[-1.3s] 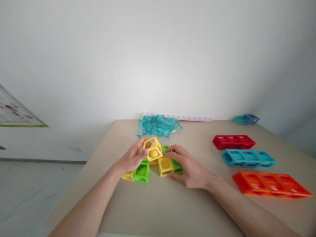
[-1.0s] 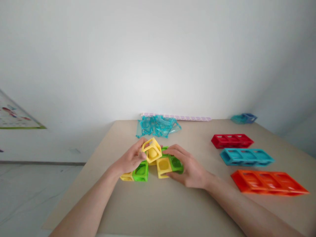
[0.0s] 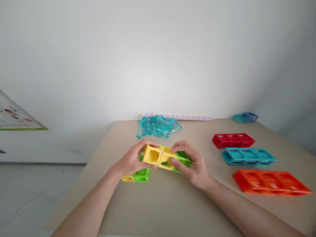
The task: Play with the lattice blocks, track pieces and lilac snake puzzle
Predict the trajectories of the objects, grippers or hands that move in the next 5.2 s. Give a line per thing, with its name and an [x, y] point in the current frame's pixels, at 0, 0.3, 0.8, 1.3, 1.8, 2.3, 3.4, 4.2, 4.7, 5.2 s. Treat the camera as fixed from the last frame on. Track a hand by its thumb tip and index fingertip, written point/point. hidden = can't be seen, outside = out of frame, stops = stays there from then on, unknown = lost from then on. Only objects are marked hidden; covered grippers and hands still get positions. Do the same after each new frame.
yellow lattice cube: [152, 155] [150, 153] [144, 147] [136, 134] [142, 138] [138, 136] [149, 147] [145, 146] [144, 147] [131, 138]
yellow lattice cube: [167, 159] [166, 156] [160, 151] [151, 139] [156, 145] [152, 140] [157, 160] [156, 157] [154, 160] [140, 139]
yellow lattice cube: [154, 162] [154, 162] [154, 162] [154, 162] [154, 162] [158, 154] [163, 140] [163, 138] [155, 138] [128, 125]
green lattice cube: [183, 161] [181, 162] [175, 156] [169, 177] stops
green lattice cube: [165, 152] [165, 152] [165, 152] [165, 152] [168, 155] [171, 155] [173, 152] [171, 151] [168, 149] [166, 163]
left hand: [157, 167]/[156, 147] [155, 164]/[154, 147] [153, 160]/[148, 144] [145, 139]/[144, 134] [150, 144]/[148, 138] [148, 139]/[146, 136] [156, 158]/[152, 141] [154, 149]/[153, 139] [149, 147]/[151, 138] [126, 128]/[132, 126]
right hand: [173, 159]/[172, 153] [171, 167]/[170, 160] [168, 165]/[170, 147] [168, 183]/[160, 166] [159, 159]/[160, 150] [162, 160]/[163, 149] [171, 155]/[171, 138] [174, 151]/[171, 138] [175, 150]/[170, 137] [157, 169]/[154, 158]

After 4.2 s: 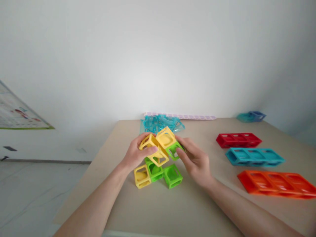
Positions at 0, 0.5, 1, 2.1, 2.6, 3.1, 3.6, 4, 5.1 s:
yellow lattice cube: [149, 145] [147, 146] [133, 137] [143, 142] [140, 142] [141, 145] [144, 147] [167, 123] [225, 126]
yellow lattice cube: [159, 157] [157, 159] [142, 138] [153, 148] [153, 150] [153, 156] [156, 158] [175, 133] [238, 127]
yellow lattice cube: [166, 138] [158, 137] [132, 124] [145, 128] [148, 129] [151, 132] [154, 133] [181, 113] [226, 117]
yellow lattice cube: [142, 176] [142, 176] [142, 176] [139, 188] [170, 136] [163, 144] [168, 145] [191, 127] hidden
green lattice cube: [175, 151] [172, 148] [171, 162] stops
left hand: [157, 148]/[156, 139] [152, 146]/[154, 138] [129, 127]/[135, 126] [141, 133]/[151, 135] [146, 140]/[146, 134] [149, 142]/[148, 136] [152, 145]/[150, 136] [160, 153]/[159, 137] [162, 157]/[167, 147]
right hand: [178, 151]/[174, 137] [178, 150]/[173, 137] [160, 168]/[157, 158] [151, 181]/[148, 183] [172, 148]/[175, 147] [165, 156]/[170, 138] [163, 157]/[170, 135] [187, 134]/[195, 121] [237, 122]/[224, 115]

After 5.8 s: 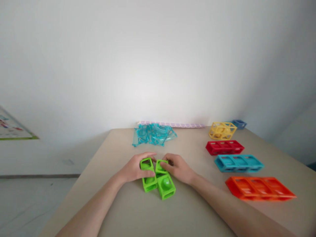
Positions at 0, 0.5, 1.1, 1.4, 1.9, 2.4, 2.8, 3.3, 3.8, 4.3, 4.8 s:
green lattice cube: [150, 181] [153, 177] [149, 170] [150, 160] [154, 161] [152, 153] [146, 150] [152, 158] [151, 153] [153, 158] [154, 162]
green lattice cube: [147, 165] [144, 166] [140, 165] [140, 153] [143, 149] [146, 141] [144, 138] [152, 144] [153, 140] [157, 144] [158, 148]
green lattice cube: [166, 186] [168, 173] [170, 181] [170, 181] [170, 181] [170, 181] [170, 167] [167, 171] [165, 168] [169, 161] [168, 161]
green lattice cube: [162, 167] [165, 153] [164, 164] [162, 168] [165, 172] [160, 166] [149, 163] [153, 172] [151, 168] [151, 173] [151, 175]
left hand: [155, 174]/[156, 154] [152, 175]/[155, 161] [149, 176]/[150, 164] [148, 162]/[151, 152] [151, 162]/[135, 137] [153, 158]/[150, 152] [148, 152]/[147, 148] [155, 165]/[153, 151] [158, 168]/[152, 148] [158, 171]/[157, 154] [156, 158]/[161, 161]
right hand: [161, 163]/[163, 167] [170, 155]/[171, 158] [165, 162]/[166, 165] [162, 165]/[167, 169] [162, 166]/[165, 171] [158, 172]/[162, 158] [164, 170]/[166, 167] [160, 175]/[160, 155] [165, 157]/[161, 154] [162, 168]/[168, 145] [167, 174]/[156, 166]

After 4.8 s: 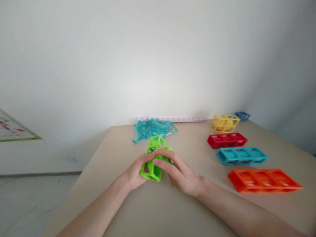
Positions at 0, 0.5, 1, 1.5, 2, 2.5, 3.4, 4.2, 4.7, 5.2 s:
green lattice cube: [154, 157] [149, 156] [154, 155] [149, 155] [153, 170] [145, 151] [175, 126] [194, 120] [197, 120] [197, 120]
green lattice cube: [157, 143] [150, 142] [151, 141] [150, 141] [166, 155] [161, 159] [187, 136] [201, 129] [206, 129] [206, 129]
green lattice cube: [165, 157] [161, 157] [163, 151] [161, 154] [166, 185] [157, 145] [187, 125] [202, 121] [208, 120] [208, 120]
green lattice cube: [151, 171] [149, 172] [157, 172] [149, 171] [144, 189] [149, 165] [175, 137] [193, 128] [195, 129] [195, 129]
left hand: [156, 154]/[162, 156] [157, 158]/[158, 153] [165, 159]/[163, 151] [156, 154]/[159, 151] [159, 182]/[167, 165] [155, 155]/[149, 142] [160, 163]/[150, 137] [157, 158]/[154, 141] [157, 158]/[155, 142] [157, 155]/[158, 147]
right hand: [168, 169]/[155, 161] [167, 161]/[161, 146] [168, 159]/[161, 141] [168, 165]/[161, 146] [170, 147]/[164, 151] [165, 155]/[166, 146] [189, 131]/[184, 122] [204, 126]/[192, 119] unknown

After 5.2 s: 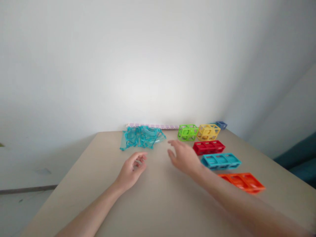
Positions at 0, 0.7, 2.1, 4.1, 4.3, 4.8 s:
translucent teal track piece: hidden [129, 139] [125, 139] [119, 139] [119, 142] [111, 138]
left hand: [145, 164]/[147, 155] [130, 149]/[125, 141] [120, 148]/[117, 139] [114, 142]/[116, 144] [118, 144]/[118, 147] [115, 144]/[117, 141]
right hand: [171, 150]/[170, 143] [152, 145]/[155, 144] [159, 140]/[162, 134] [142, 155]/[135, 151] [141, 155]/[139, 154] [141, 154]/[139, 154]

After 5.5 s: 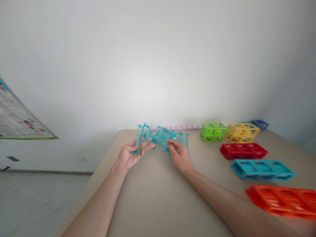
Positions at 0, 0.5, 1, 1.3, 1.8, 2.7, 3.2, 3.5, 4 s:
translucent teal track piece: [141, 139] [141, 142] [138, 140] [149, 142] [146, 141] [157, 155] [153, 152] [158, 161] [161, 162]
translucent teal track piece: [164, 138] [161, 141] [163, 140] [159, 139] [151, 146] [168, 152] [170, 152] [169, 158] [166, 163]
left hand: [140, 148]/[142, 140] [138, 148]/[143, 141] [135, 140]/[143, 138] [150, 143]/[156, 145] [151, 144]/[153, 146] [163, 157]/[162, 153] [160, 152]/[156, 155] [162, 155]/[163, 160] [163, 160]/[161, 169]
right hand: [170, 145]/[165, 141] [170, 145]/[165, 143] [174, 143]/[170, 140] [164, 151]/[162, 139] [161, 165]/[154, 152] [170, 148]/[170, 139] [171, 148]/[170, 143] [169, 149]/[167, 144] [166, 150]/[161, 150]

